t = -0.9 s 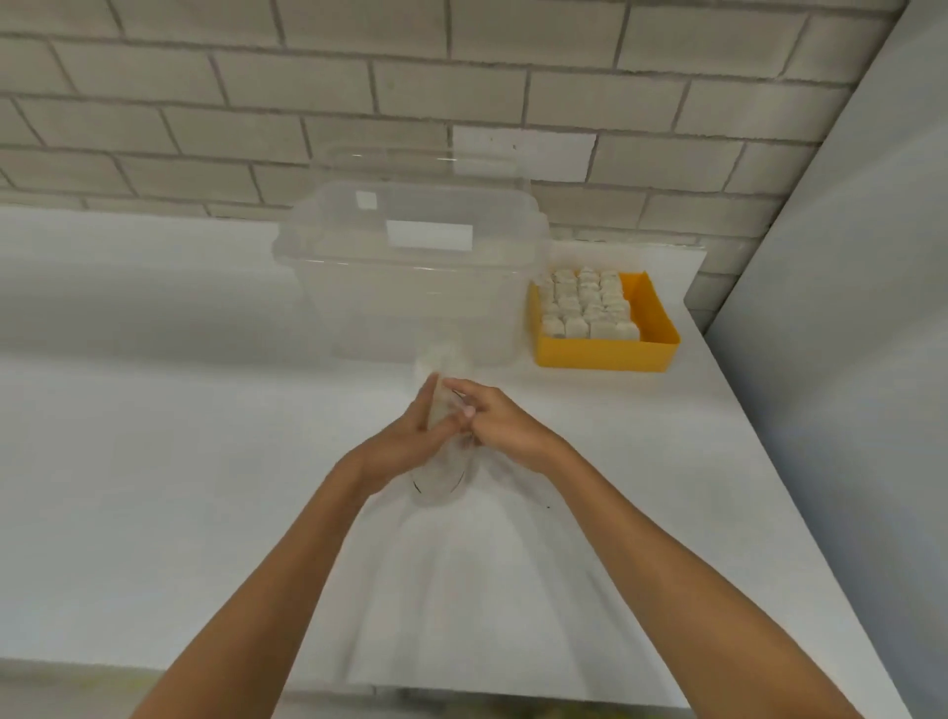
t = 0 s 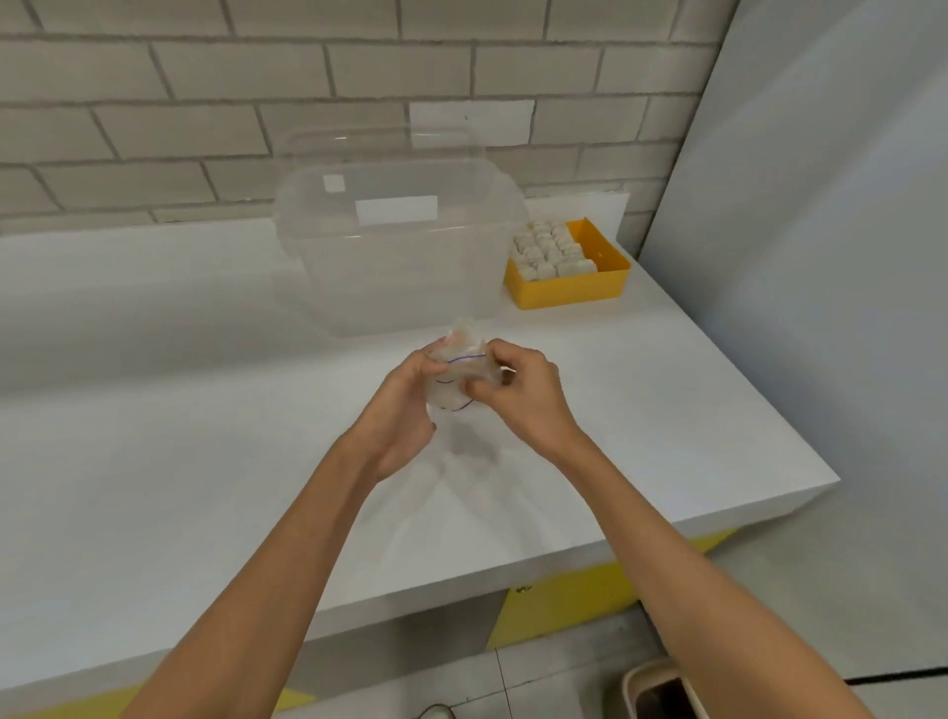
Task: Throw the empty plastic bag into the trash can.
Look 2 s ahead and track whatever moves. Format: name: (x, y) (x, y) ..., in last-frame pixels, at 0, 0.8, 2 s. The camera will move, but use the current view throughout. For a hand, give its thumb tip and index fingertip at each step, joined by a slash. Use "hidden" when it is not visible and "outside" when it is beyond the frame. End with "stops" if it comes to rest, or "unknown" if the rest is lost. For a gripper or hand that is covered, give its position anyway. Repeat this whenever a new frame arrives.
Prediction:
clear plastic zip bag: (462, 372) (790, 583) outside
left hand: (450, 369)/(473, 343) (758, 600)/(774, 555) outside/(665, 710)
right hand: (465, 388)/(477, 383) (791, 565)/(810, 580) outside

